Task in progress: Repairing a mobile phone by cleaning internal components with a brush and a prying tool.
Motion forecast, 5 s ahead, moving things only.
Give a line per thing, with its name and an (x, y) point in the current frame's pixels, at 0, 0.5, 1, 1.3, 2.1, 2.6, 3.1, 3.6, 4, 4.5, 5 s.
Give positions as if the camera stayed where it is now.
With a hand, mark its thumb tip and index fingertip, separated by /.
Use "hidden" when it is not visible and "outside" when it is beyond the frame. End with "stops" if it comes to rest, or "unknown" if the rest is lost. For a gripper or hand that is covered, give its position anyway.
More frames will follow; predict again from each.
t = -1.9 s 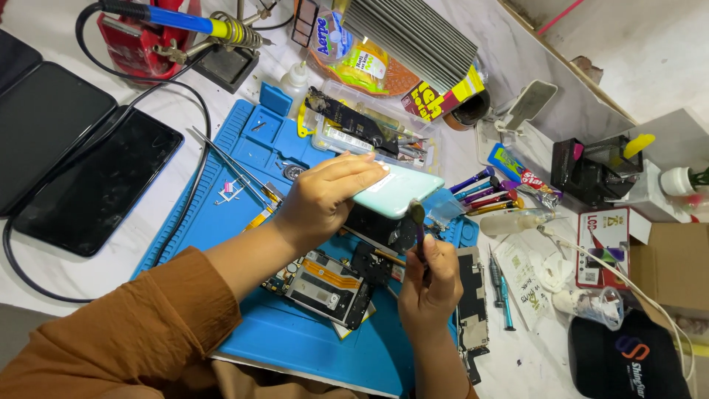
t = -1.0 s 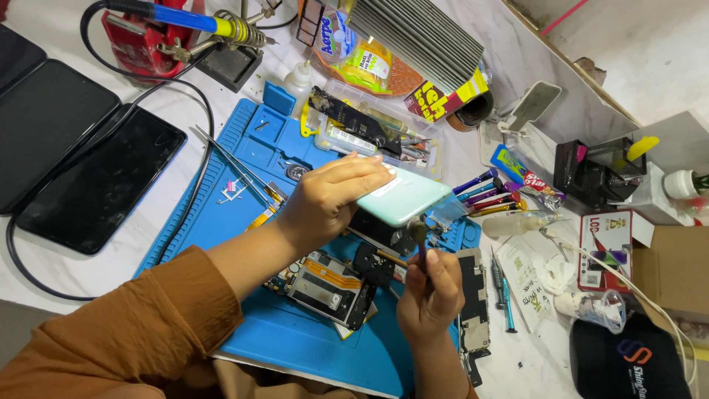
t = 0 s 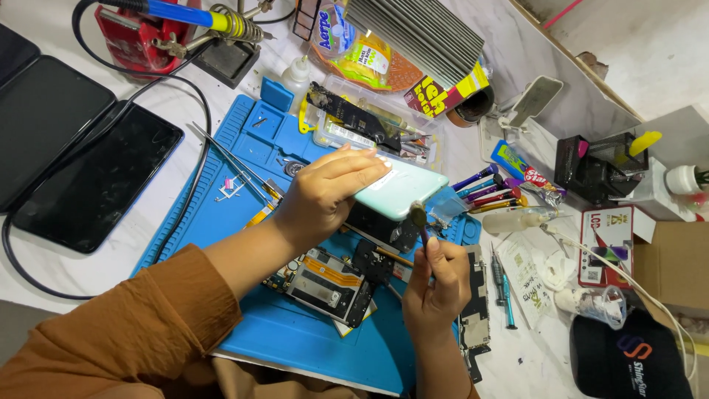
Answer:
mint green phone back cover: (392, 185) (391, 185) (393, 188) (394, 191) (396, 192) (396, 192) (393, 191) (393, 191) (392, 189) (395, 193) (390, 215)
purple and green toothbrush: (425, 243) (441, 231) (447, 231) (435, 242) (445, 248) (428, 245) (432, 237) (435, 232) (425, 240) (419, 259) (436, 268)
left hand: (347, 182)/(385, 171) (349, 185)/(385, 172) (350, 185)/(387, 175) (352, 183)/(388, 175) (352, 183)/(389, 178) (354, 183)/(388, 178) (353, 183)/(388, 175) (350, 184)/(388, 176) (351, 183)/(386, 175) (354, 185)/(389, 177) (385, 193)/(415, 195)
right hand: (420, 255)/(432, 245) (432, 247)/(449, 230) (437, 248)/(456, 232) (427, 256)/(439, 243) (440, 268)/(452, 247) (428, 266)/(433, 240) (427, 262)/(439, 237) (428, 259)/(443, 236) (420, 263)/(432, 241) (412, 275)/(419, 248) (427, 250)/(435, 249)

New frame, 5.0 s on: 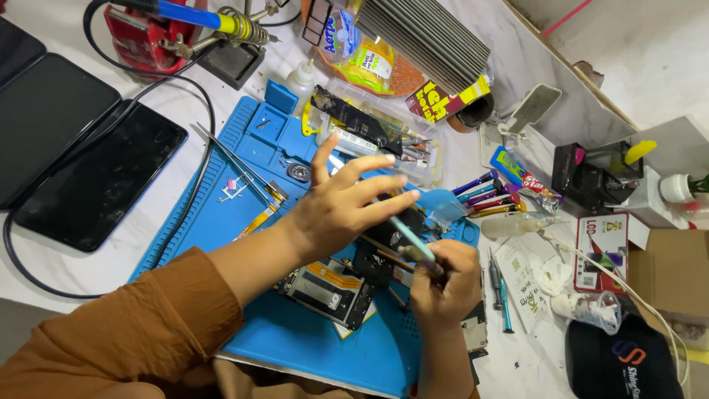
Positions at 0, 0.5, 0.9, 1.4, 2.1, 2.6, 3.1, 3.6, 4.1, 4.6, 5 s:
mint green phone back cover: (390, 217) (428, 189) (379, 171) (376, 161) (381, 162) (370, 150) (364, 150) (358, 143) (354, 142) (357, 143) (347, 137)
purple and green toothbrush: (435, 269) (481, 232) (458, 220) (424, 219) (417, 222) (415, 226) (421, 220) (406, 225) (395, 231) (414, 223) (391, 233)
left hand: (385, 196)/(415, 198) (395, 261)/(395, 233) (381, 204)/(341, 220) (375, 191)/(335, 214) (375, 188)/(342, 208) (369, 184)/(338, 203) (368, 184)/(339, 205) (371, 178)/(341, 200) (370, 175)/(344, 198) (373, 181)/(351, 198) (370, 177)/(350, 196)
right hand: (427, 252)/(434, 251) (451, 237)/(457, 240) (458, 234)/(450, 229) (429, 225)/(427, 226) (418, 228)/(418, 225) (413, 232)/(414, 229) (420, 228)/(422, 226) (405, 234)/(406, 230) (395, 241)/(395, 235) (412, 233)/(414, 230) (391, 243)/(392, 238)

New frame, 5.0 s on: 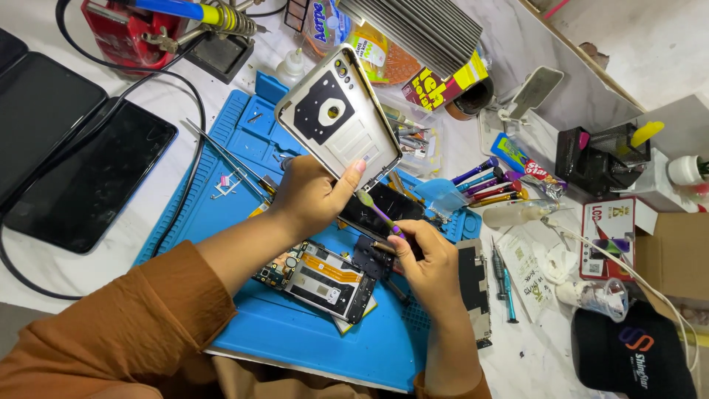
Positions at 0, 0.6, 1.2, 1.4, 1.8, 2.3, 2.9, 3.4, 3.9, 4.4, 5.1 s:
mint green phone back cover: (343, 125) (349, 135) (345, 128) (347, 135) (351, 138) (350, 135) (382, 194) (387, 221) (380, 258) (385, 250) (369, 173)
purple and green toothbrush: (391, 224) (426, 212) (395, 225) (396, 226) (412, 217) (431, 213) (436, 209) (477, 202) (459, 203) (460, 199) (437, 206)
left hand: (368, 167)/(348, 187) (374, 168)/(353, 187) (369, 161)/(350, 183) (369, 164)/(338, 191) (372, 167)/(339, 193) (364, 176)/(357, 202) (371, 229)/(351, 248) (369, 256)/(337, 271) (355, 283)/(315, 289) (390, 210)/(375, 256) (401, 254)/(386, 193)
right hand: (391, 235)/(392, 229) (427, 222)/(428, 219) (395, 235)/(395, 230) (394, 235)/(396, 229) (410, 228)/(413, 222) (430, 216)/(432, 213) (432, 213)/(438, 209) (472, 211)/(470, 209) (448, 214)/(441, 207) (444, 216)/(439, 212) (413, 233)/(421, 223)

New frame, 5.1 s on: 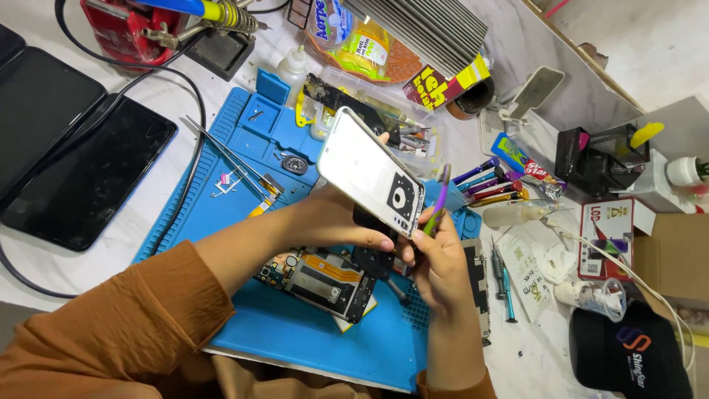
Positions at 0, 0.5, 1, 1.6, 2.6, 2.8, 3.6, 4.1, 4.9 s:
mint green phone back cover: (371, 173) (352, 181) (339, 177) (348, 186) (342, 191) (343, 181) (345, 199) (351, 159) (349, 146)
purple and green toothbrush: (439, 206) (406, 220) (417, 210) (414, 208) (416, 209) (418, 208) (487, 204) (413, 209) (383, 234)
left hand: (404, 254)/(388, 193) (397, 240)/(396, 166) (393, 232)/(387, 152) (394, 236)/(377, 150) (398, 233)/(379, 150) (395, 240)/(385, 161) (401, 239)/(388, 160) (373, 184)/(377, 147) (346, 154)/(363, 150)
right hand: (415, 233)/(422, 223) (394, 242)/(394, 222) (415, 227)/(419, 205) (417, 225)/(421, 202) (419, 223)/(419, 204) (423, 220)/(421, 201) (471, 220)/(480, 205) (418, 224)/(418, 207) (386, 247)/(375, 224)

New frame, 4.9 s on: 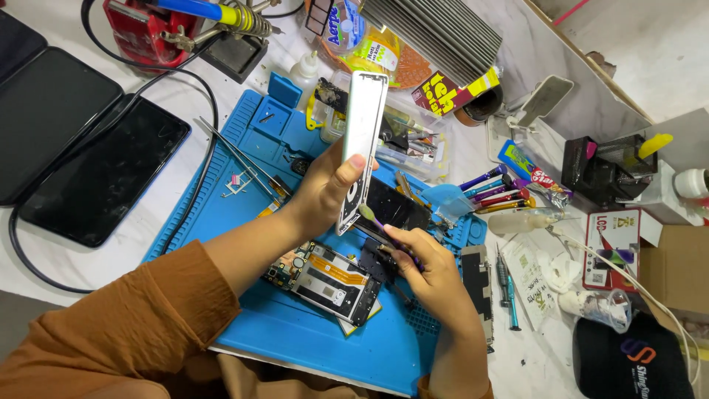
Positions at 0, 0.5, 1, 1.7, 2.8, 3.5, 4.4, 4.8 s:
mint green phone back cover: (361, 150) (377, 170) (362, 168) (361, 168) (363, 154) (368, 152) (369, 151) (373, 161)
purple and green toothbrush: (392, 237) (474, 210) (430, 219) (420, 219) (430, 230) (432, 225) stops
left hand: (359, 158)/(375, 154) (398, 226)/(403, 165) (391, 235)/(382, 138) (394, 254)/(395, 138) (393, 186)/(392, 170) (393, 186)/(389, 159) (391, 180)/(382, 159) (392, 183)/(382, 159)
right hand: (395, 251)/(384, 227) (462, 226)/(467, 204) (436, 226)/(431, 206) (423, 229)/(424, 212) (439, 233)/(429, 212) (433, 233)/(431, 211) stops

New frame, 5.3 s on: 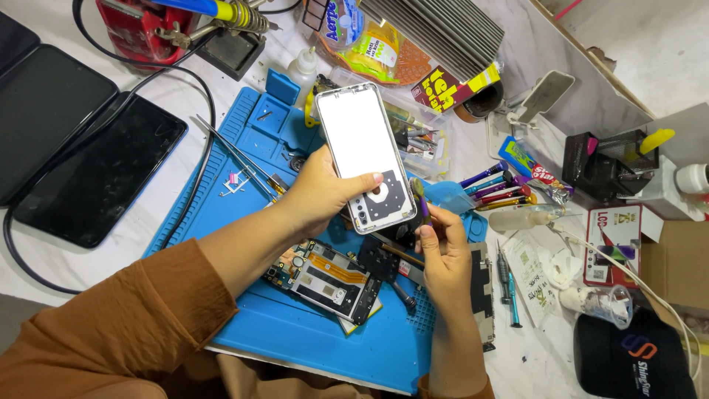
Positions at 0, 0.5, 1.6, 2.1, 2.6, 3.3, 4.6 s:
mint green phone back cover: (366, 157) (364, 158) (359, 151) (360, 149) (362, 147) (363, 145) (359, 139)
purple and green toothbrush: (427, 217) (425, 217) (418, 214) (402, 212) (404, 211) stops
left hand: (384, 177)/(371, 155) (385, 177)/(370, 158) (366, 174)/(354, 156) (366, 173)/(356, 157) (368, 173)/(359, 158) (366, 175)/(358, 163) (369, 166)/(356, 155)
right hand: (427, 226)/(425, 205) (426, 223)/(424, 204) (418, 222)/(419, 202) (408, 225)/(406, 208) (405, 224)/(409, 205) stops

